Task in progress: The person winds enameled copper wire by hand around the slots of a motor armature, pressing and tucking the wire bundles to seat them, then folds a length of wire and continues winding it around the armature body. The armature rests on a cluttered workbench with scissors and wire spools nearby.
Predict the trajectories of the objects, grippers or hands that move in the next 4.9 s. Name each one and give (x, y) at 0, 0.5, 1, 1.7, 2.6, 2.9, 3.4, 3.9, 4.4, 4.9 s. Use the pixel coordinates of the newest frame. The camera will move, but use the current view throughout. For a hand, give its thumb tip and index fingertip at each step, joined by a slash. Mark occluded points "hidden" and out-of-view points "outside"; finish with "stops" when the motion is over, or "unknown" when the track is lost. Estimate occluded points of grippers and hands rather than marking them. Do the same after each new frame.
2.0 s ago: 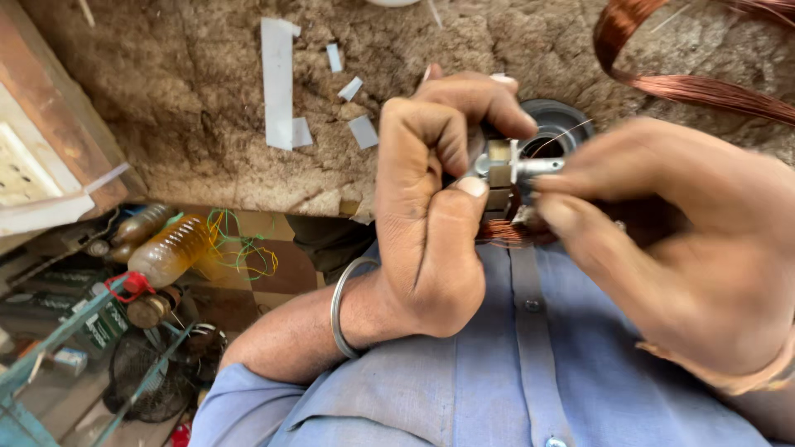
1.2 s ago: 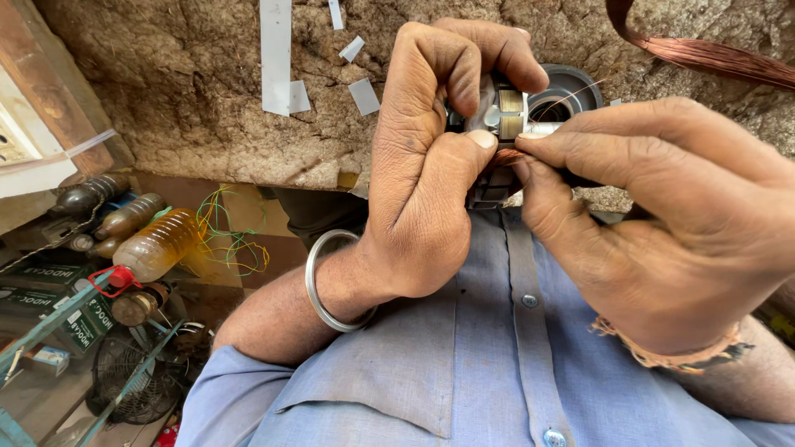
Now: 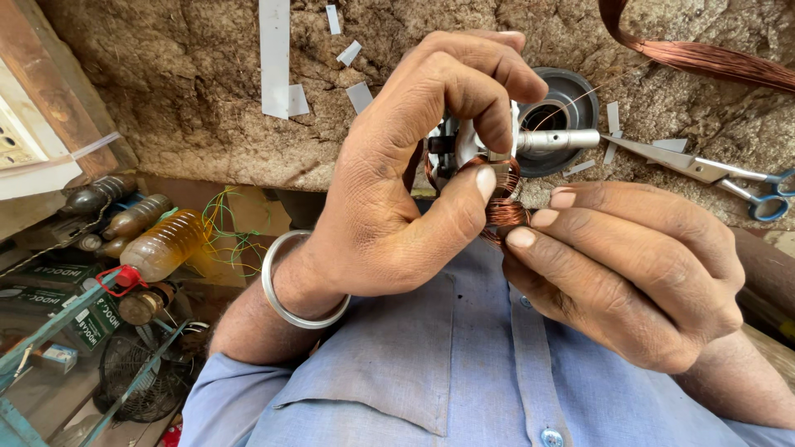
motor armature with steel shaft: (489, 142) (471, 127) (456, 102) (476, 119) (482, 127) (484, 127) (489, 128) (483, 136) (482, 135) (483, 129)
small copper wire coil: (504, 214) (478, 175) (476, 162) (495, 175) (504, 181) (499, 186) (495, 177) (486, 160) (487, 171) (492, 172)
left hand: (466, 178)/(482, 153) (482, 227)/(489, 106) (469, 175)/(486, 149) (489, 182)/(474, 185) (485, 198)/(488, 182) (479, 207)/(470, 195) (498, 212)/(489, 199) (509, 215)/(487, 206) (444, 172)/(436, 149) (476, 155)/(462, 148)
right hand: (516, 233)/(524, 226) (501, 177)/(525, 165) (492, 193)/(493, 188) (516, 222)/(521, 193) (542, 185)/(570, 119) (513, 203)/(512, 147) (531, 177)/(542, 153) (520, 150)/(541, 132) (524, 147)/(553, 134) (514, 159)/(547, 141)

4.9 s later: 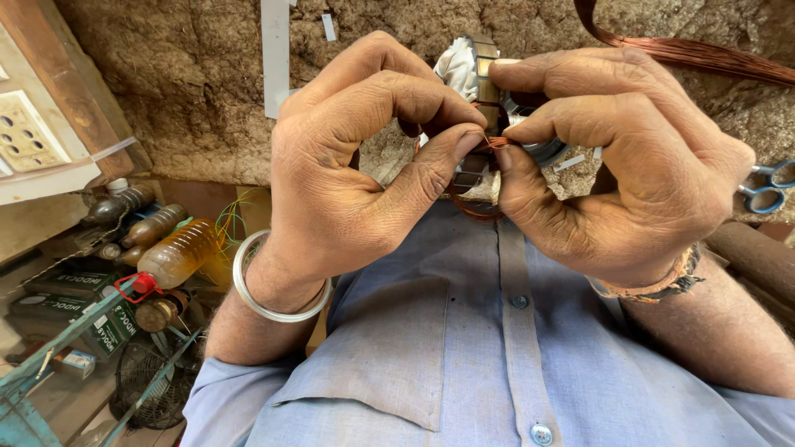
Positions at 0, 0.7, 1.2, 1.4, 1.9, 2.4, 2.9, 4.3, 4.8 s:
motor armature with steel shaft: (479, 112) (477, 107) (481, 110) (484, 109) (490, 106) (483, 121) (479, 108) (471, 129) (468, 130)
small copper wire coil: (489, 154) (484, 148) (494, 155) (499, 154) (500, 148) (491, 151) (482, 124) (474, 156) (472, 158)
left hand: (473, 136)/(459, 129) (463, 158)/(469, 122) (454, 155)/(454, 137) (480, 150)/(459, 132) (493, 134)/(472, 119) (477, 136)/(457, 126) (468, 111)/(447, 113) (479, 146)/(441, 150) (465, 152)/(435, 157)
right hand: (512, 142)/(544, 123) (478, 152)/(502, 111) (520, 150)/(528, 122) (517, 151)/(551, 87) (525, 147)/(539, 124) (521, 138)/(541, 126) (511, 119)/(530, 99) (484, 154)/(508, 137) (481, 165)/(504, 142)

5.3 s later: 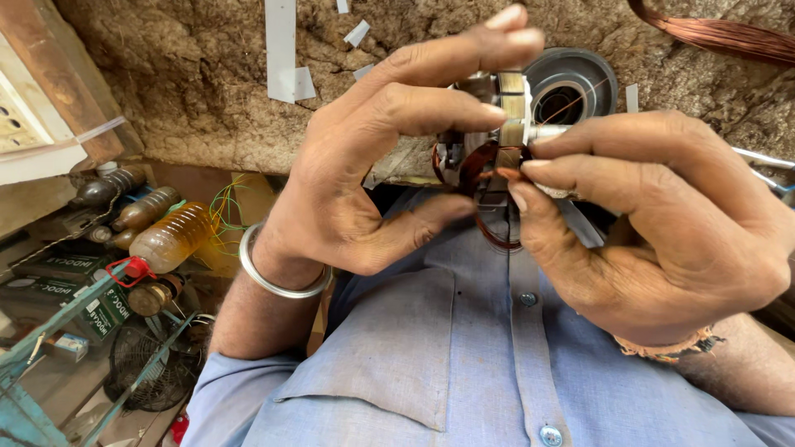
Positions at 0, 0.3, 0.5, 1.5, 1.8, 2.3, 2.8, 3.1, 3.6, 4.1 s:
motor armature with steel shaft: (501, 132) (502, 137) (501, 140) (501, 143) (504, 149) (505, 142) (504, 142) (505, 139) (505, 137) (511, 127)
small copper wire coil: (499, 184) (505, 213) (508, 226) (515, 246) (508, 255) (507, 244) (499, 240) (502, 237) (507, 233) (511, 203)
left hand: (484, 209)/(495, 126) (494, 288)/(522, 197) (502, 255)/(496, 206) (504, 240)/(493, 217) (512, 240)/(486, 222) (493, 238)/(486, 208) (484, 218)/(451, 209) (481, 219)/(449, 210) (495, 242)/(474, 205) (472, 224)/(480, 181)
right hand: (518, 179)/(551, 155) (521, 204)/(549, 185) (516, 220)/(538, 205) (518, 254)/(525, 225) (521, 256)/(529, 222) (519, 243)/(529, 206) (535, 199)/(521, 201) (544, 195)/(527, 196) (548, 189)/(540, 188) (540, 193)/(558, 175)

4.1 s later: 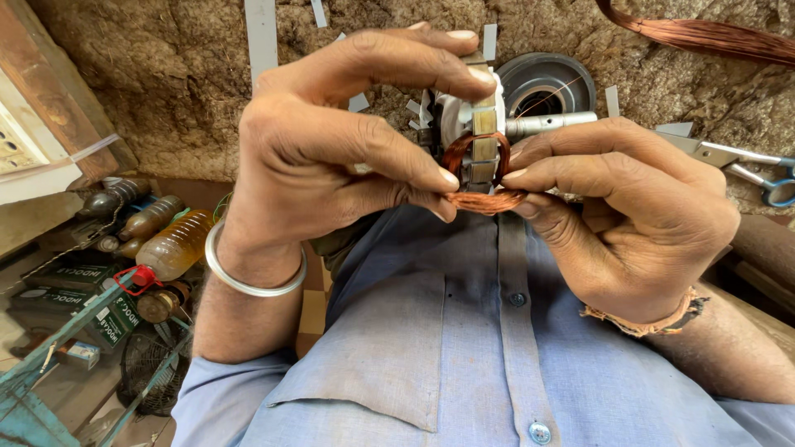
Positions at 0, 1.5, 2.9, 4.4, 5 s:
motor armature with steel shaft: (476, 129) (474, 145) (477, 166) (478, 155) (473, 157)
small copper wire coil: (484, 201) (495, 165) (489, 174) (492, 213) (485, 201)
left hand: (446, 223)/(449, 182) (474, 203)/(457, 183) (472, 180)/(458, 176) (475, 190)/(463, 203) (475, 215)/(456, 192)
right hand: (515, 190)/(530, 172) (518, 174)/(539, 179) (527, 199)/(522, 181) (488, 254)/(494, 247) (502, 190)/(511, 162)

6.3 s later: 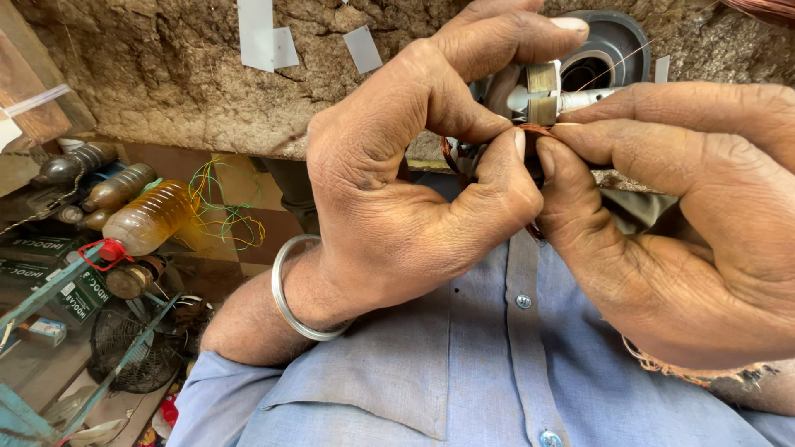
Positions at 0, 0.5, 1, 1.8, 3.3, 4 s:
motor armature with steel shaft: (534, 107) (534, 102) (526, 86) (531, 72) (534, 51) (525, 63)
small copper wire coil: (532, 137) (523, 130) (540, 159) (546, 146) (552, 135) (551, 131)
left hand: (509, 139)/(486, 142) (513, 144)/(503, 126) (480, 134)/(450, 152) (518, 134)/(515, 103) (517, 123)/(491, 113) (498, 133)/(515, 87)
right hand: (541, 154)/(574, 123) (550, 147)/(547, 92) (564, 164)/(561, 117) (544, 175)/(578, 132) (574, 178)/(589, 142) (563, 175)/(590, 141)

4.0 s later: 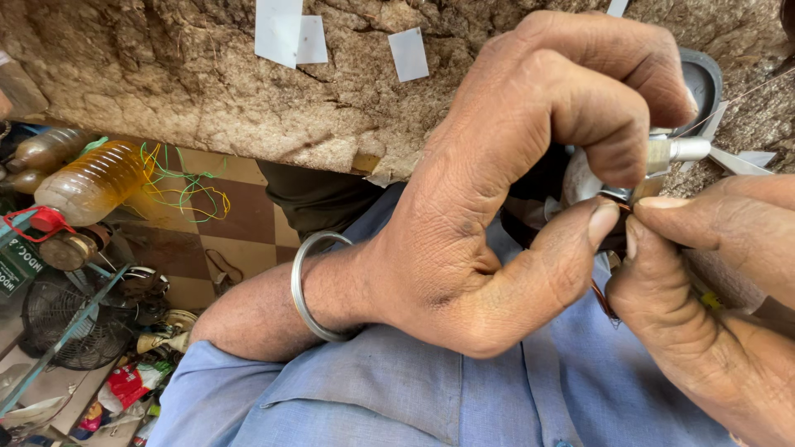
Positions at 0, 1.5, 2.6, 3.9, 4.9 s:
motor armature with steel shaft: (624, 156) (624, 151) (640, 143) (639, 136) (644, 135)
small copper wire coil: (616, 209) (622, 225) (633, 218) (643, 211) (644, 211)
left hand: (573, 217)/(614, 185) (632, 223)/(592, 201) (623, 213)/(591, 186) (610, 205)/(588, 165) (606, 196)/(595, 148)
right hand: (608, 241)/(636, 207) (613, 249)/(652, 226) (640, 233)/(668, 195) (675, 231)/(692, 219) (670, 217)/(675, 195)

